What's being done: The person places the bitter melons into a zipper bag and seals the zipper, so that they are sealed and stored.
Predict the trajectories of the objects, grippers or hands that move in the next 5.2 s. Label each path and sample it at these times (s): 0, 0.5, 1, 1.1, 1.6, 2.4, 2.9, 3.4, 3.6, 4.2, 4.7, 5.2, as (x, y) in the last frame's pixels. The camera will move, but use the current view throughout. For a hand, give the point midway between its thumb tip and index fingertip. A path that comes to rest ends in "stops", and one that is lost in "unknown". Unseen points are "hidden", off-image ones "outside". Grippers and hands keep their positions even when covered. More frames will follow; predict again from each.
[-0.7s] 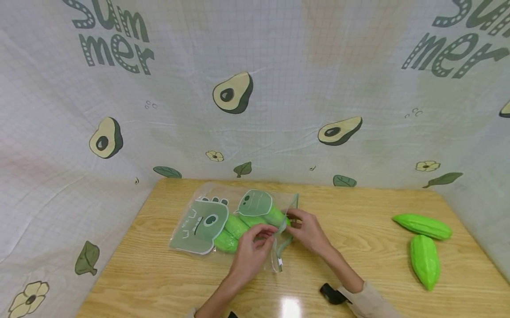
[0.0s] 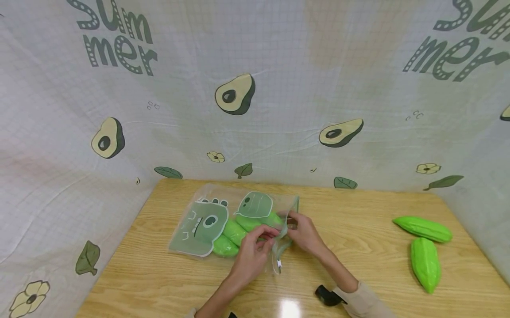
right hand: (282, 225) (279, 225) (278, 225) (278, 225) (277, 223) (273, 221) (278, 222) (288, 226) (290, 226) (303, 227) (317, 227) (331, 230)

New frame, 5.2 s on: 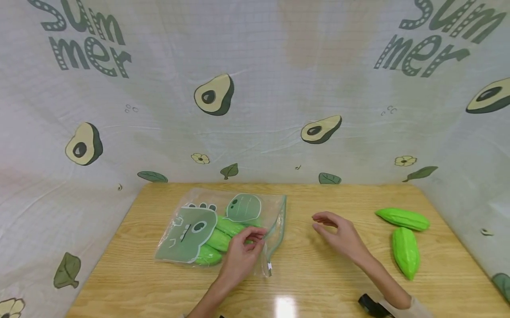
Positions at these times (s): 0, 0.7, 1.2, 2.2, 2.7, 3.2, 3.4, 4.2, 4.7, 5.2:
green bitter melon: (406, 252) (406, 252) (406, 252) (406, 252) (406, 252) (406, 251) (407, 250) (403, 246) (398, 244) (388, 238)
right hand: (316, 225) (334, 227) (350, 229) (385, 233) (400, 243) (409, 254) (412, 255) (414, 255) (410, 252) (401, 249)

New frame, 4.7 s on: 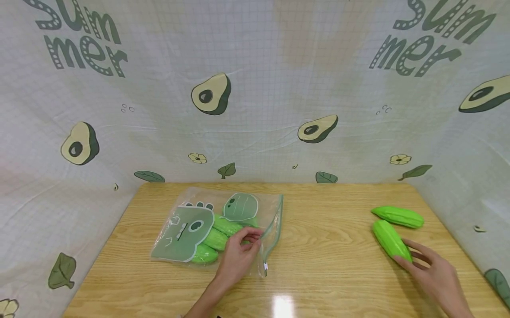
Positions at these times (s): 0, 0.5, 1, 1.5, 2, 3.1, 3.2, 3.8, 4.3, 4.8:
green bitter melon: (392, 242) (383, 237) (371, 231) (359, 227) (348, 224) (324, 220) (323, 219) (309, 220) (301, 222) (293, 222)
right hand: (405, 250) (396, 247) (385, 242) (372, 237) (360, 234) (336, 228) (334, 228) (321, 228) (312, 230) (304, 231)

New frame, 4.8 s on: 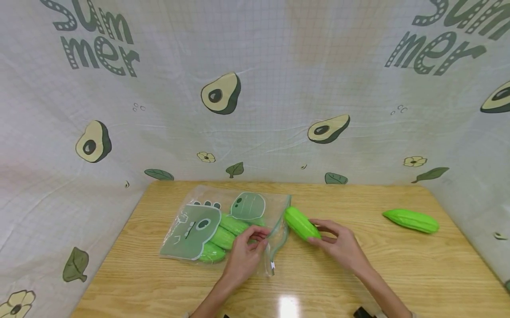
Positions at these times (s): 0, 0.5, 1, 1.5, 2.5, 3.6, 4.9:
green bitter melon: (249, 213) (249, 213) (249, 213) (249, 213) (240, 208) (233, 208) (228, 205)
green bitter melon: (302, 224) (293, 227) (285, 229) (280, 228) (269, 224) (261, 222) (258, 220)
right hand: (313, 233) (302, 234) (294, 236) (289, 235) (280, 233) (276, 231) (273, 225)

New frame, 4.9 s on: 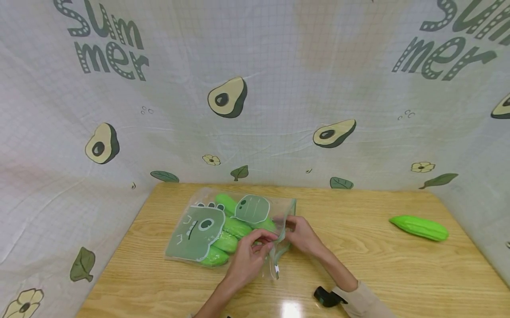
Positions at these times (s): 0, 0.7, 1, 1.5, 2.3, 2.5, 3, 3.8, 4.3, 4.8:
right hand: (277, 229) (275, 227) (275, 227) (279, 229) (295, 231) (300, 231) (315, 230) (335, 231) (348, 229) (363, 229)

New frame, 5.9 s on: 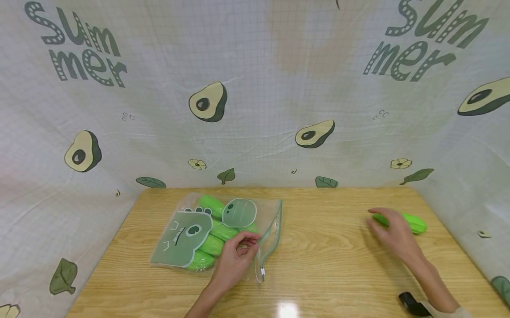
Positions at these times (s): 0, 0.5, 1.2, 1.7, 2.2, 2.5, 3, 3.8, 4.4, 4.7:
green bitter melon: (402, 222) (402, 222) (400, 221) (400, 220) (402, 222) (402, 223) (401, 225) (391, 228) (381, 225) (374, 224)
right hand: (374, 219) (380, 217) (382, 219) (385, 221) (387, 221) (388, 222) (390, 222) (382, 219) (377, 214) (373, 212)

